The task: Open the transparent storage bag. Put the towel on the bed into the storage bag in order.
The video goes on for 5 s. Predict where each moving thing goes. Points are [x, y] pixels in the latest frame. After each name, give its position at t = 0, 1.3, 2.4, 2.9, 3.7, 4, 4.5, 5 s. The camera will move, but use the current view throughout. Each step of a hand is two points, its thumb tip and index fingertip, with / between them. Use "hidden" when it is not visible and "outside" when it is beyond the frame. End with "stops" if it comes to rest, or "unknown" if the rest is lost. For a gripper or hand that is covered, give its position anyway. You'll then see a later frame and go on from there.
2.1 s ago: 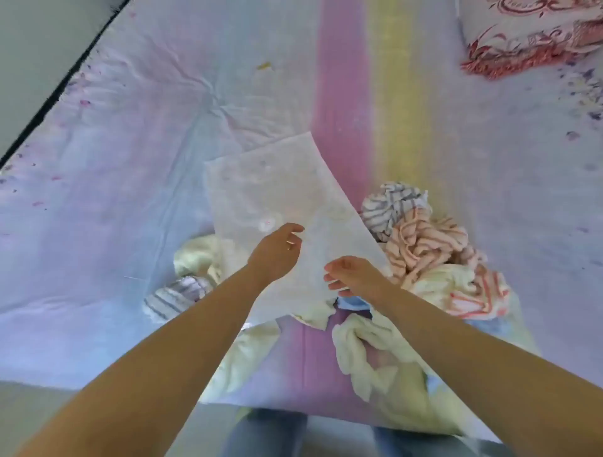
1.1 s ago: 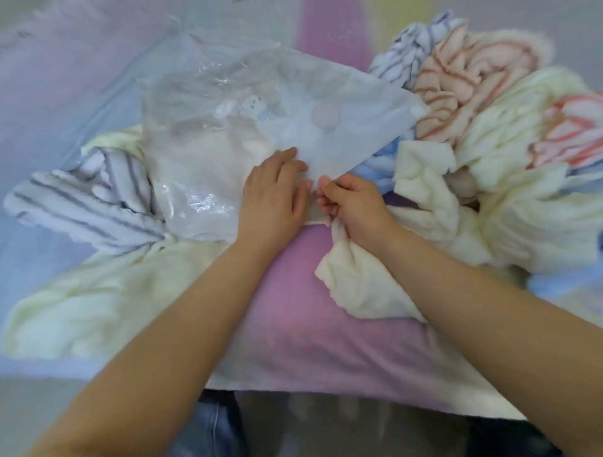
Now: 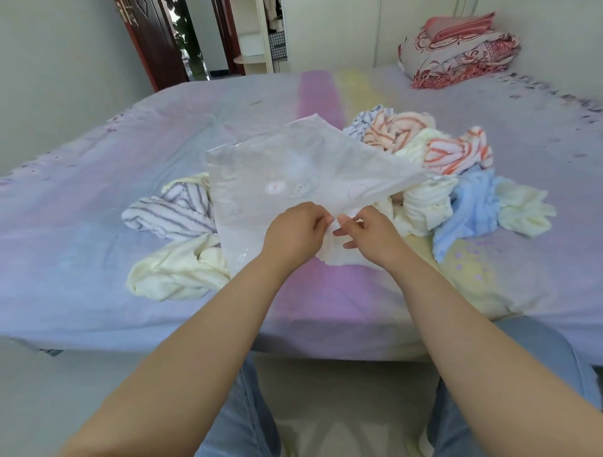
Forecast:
transparent storage bag: [297, 179] [230, 195] [242, 199] [238, 202] [241, 202] stops
cream towel: [177, 269] [212, 270] [255, 210] [267, 243] [235, 205] stops
off-white towel: [363, 236] [363, 236] [363, 236] [363, 236] [363, 236] [354, 220] [337, 238] [333, 272]
left hand: [324, 214]/[325, 223] [204, 148]/[214, 136] [236, 135]/[234, 153] [254, 153]/[246, 171] [241, 134]/[233, 159] [231, 132]/[229, 156] [227, 132]/[228, 159] [247, 151]/[248, 175]
right hand: [341, 214]/[337, 226] [210, 271]/[232, 252] [232, 219]/[235, 187] [278, 269]/[268, 239] [298, 202]/[285, 192] [330, 257]/[353, 219] [327, 233]/[337, 221] [337, 255]/[347, 252]

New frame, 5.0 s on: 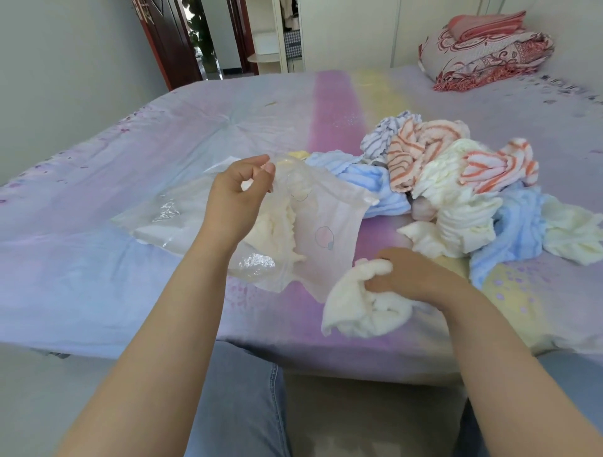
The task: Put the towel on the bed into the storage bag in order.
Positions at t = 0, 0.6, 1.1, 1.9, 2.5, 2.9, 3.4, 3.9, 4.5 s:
transparent storage bag: [264, 219] [259, 222] [269, 227] [263, 232] [262, 233] [255, 238] [268, 233] stops
off-white towel: [363, 303] [279, 227] [304, 241] [304, 241] hidden hidden hidden hidden hidden
off-white towel: [466, 222] [466, 222] [466, 222] [380, 290] [327, 262] [314, 239] stops
off-white towel: [438, 188] [438, 188] [438, 188] [438, 188] [438, 188] [438, 188] [432, 239] [409, 253] [360, 269]
left hand: [271, 167]/[272, 194] [282, 169]/[277, 199] [312, 177]/[308, 204] [273, 194]/[271, 222] [283, 199]/[289, 223] [276, 208]/[281, 235] [287, 204]/[294, 228] [291, 202]/[297, 226] [276, 203]/[283, 228]
right hand: [365, 282]/[377, 279] [253, 231]/[248, 231] [423, 212]/[434, 188] [363, 290]/[372, 271] [320, 255]/[338, 233] [398, 243]/[390, 241] [420, 252]/[414, 239] [407, 250]/[402, 252] [372, 265]/[369, 243]

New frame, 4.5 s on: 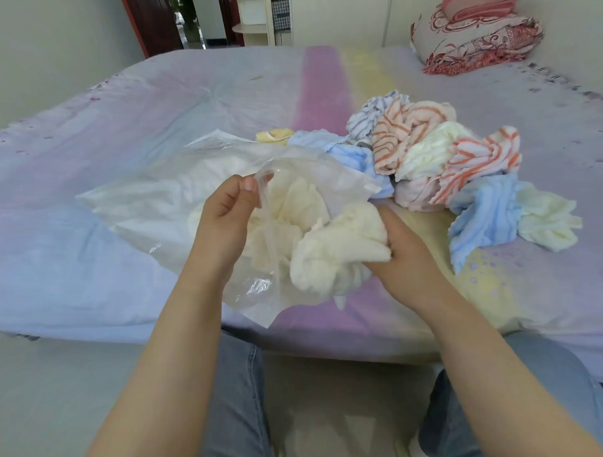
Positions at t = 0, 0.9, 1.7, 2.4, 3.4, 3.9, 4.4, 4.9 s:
transparent storage bag: [240, 209] [238, 214] [244, 213] [244, 217] [224, 219] [254, 214] [251, 214] [263, 267]
off-white towel: [337, 250] [287, 224] [287, 224] [287, 224] hidden hidden hidden hidden
blue striped towel: [485, 212] [485, 212] [449, 216] [392, 269] [300, 253] [283, 270] [290, 384] [290, 384]
left hand: [251, 178]/[258, 206] [234, 180]/[260, 177] [284, 186]/[294, 203] [265, 180]/[275, 206] [298, 204]/[296, 226] [344, 199]/[341, 224] [303, 189]/[312, 212] [313, 287]/[318, 280]
right hand: [350, 245]/[348, 223] [288, 248]/[266, 241] [407, 240]/[409, 245] [384, 259]/[381, 221] [291, 260]/[320, 206] [284, 236]/[271, 244] [331, 260]/[332, 257] [347, 211]/[342, 209]

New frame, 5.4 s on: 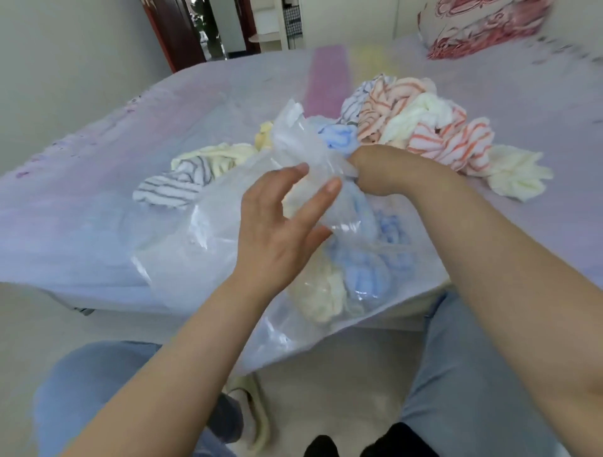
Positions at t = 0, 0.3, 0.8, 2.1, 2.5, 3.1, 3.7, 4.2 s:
transparent storage bag: [297, 250] [346, 315] [295, 303] [227, 291] [240, 294] [246, 289] [256, 292] [253, 288]
white towel with grey stripes: [176, 185] [176, 185] [176, 185] [164, 190] [179, 193] [224, 211] [230, 209] [249, 330]
left hand: [327, 211]/[332, 177] [314, 297]/[316, 286] [286, 332]/[257, 317] [175, 267]/[179, 255] [177, 263]/[171, 240] [189, 257]/[182, 248] [197, 255]/[180, 256] [190, 256]/[175, 257]
right hand: [346, 182]/[345, 178] [343, 239]/[345, 224] [277, 219]/[283, 218] [196, 210]/[203, 194] [197, 177]/[192, 170] [205, 222]/[213, 205] [219, 193]/[220, 197] [247, 233]/[245, 211]

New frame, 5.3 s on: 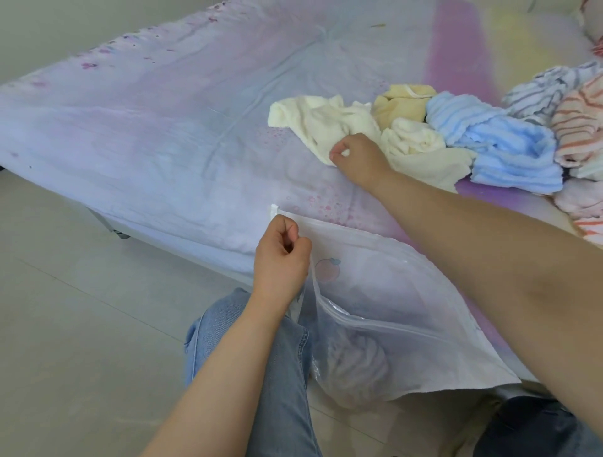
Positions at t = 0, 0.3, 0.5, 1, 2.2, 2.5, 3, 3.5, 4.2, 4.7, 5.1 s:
transparent storage bag: [386, 316] [385, 317] [386, 315] [387, 335] [395, 329] [395, 323] [408, 319] [405, 335] [406, 342] [404, 346] [405, 336]
cream towel: [325, 122] [307, 167] [313, 171] [351, 238] [379, 344] [386, 362] [386, 362] [386, 362] [386, 362] hidden hidden
cream towel: [424, 154] [424, 154] [424, 154] [424, 154] [424, 154] [414, 153] [429, 150] [430, 225] [409, 255] [402, 285] [389, 313]
left hand: [298, 245]/[295, 244] [294, 243]/[289, 244] [292, 244]/[288, 243] [297, 241]/[296, 242] [308, 245]/[308, 242] [311, 240]/[311, 241] [323, 235]/[322, 236] [319, 238]/[319, 241] [321, 241]/[321, 243] [320, 244]/[320, 243] [323, 244]/[326, 243]
right hand: [330, 155]/[333, 153] [322, 199]/[325, 157] [320, 222]/[319, 171] [350, 265]/[351, 220] [362, 308]/[367, 319] [408, 170]/[413, 145] [433, 174]/[435, 170] [392, 288]/[379, 280] [425, 214]/[436, 211] [381, 313]/[394, 331] [389, 262]/[391, 232]

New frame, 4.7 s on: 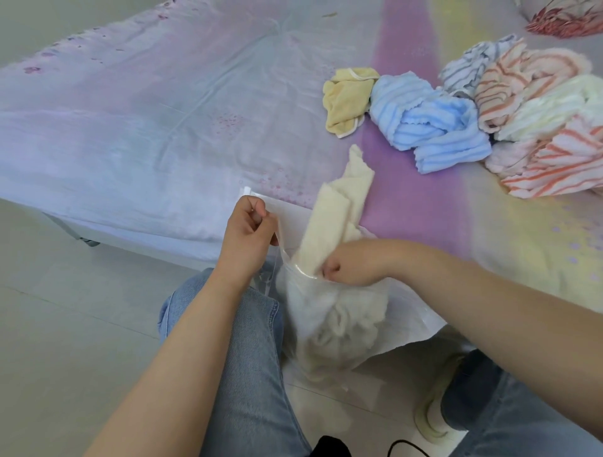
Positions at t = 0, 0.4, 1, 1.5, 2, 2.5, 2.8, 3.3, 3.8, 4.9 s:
transparent storage bag: [349, 302] [349, 293] [350, 290] [363, 296] [373, 302] [377, 308] [374, 306] [376, 327] [357, 328] [371, 321]
cream towel: [337, 245] [330, 273] [365, 325] stops
blue striped towel: [430, 120] [430, 120] [430, 120] [430, 120] [430, 120] [430, 120] [416, 120] [341, 229] [343, 238] [361, 311]
left hand: [267, 219]/[264, 216] [271, 219]/[270, 216] [270, 219]/[266, 215] [273, 244]/[297, 246] [310, 226]/[300, 206] [301, 243]/[324, 233] [296, 242]/[318, 226] [290, 241]/[306, 222] [283, 247]/[282, 256] [295, 228]/[299, 240]
right hand: [328, 277]/[341, 291] [335, 230]/[336, 204] [348, 219]/[352, 205] [376, 239]/[382, 230] [389, 237]/[400, 232] [403, 164]/[413, 170] [430, 166]/[434, 167] [350, 304]/[348, 297] [336, 211]/[351, 216] [361, 248]/[367, 241]

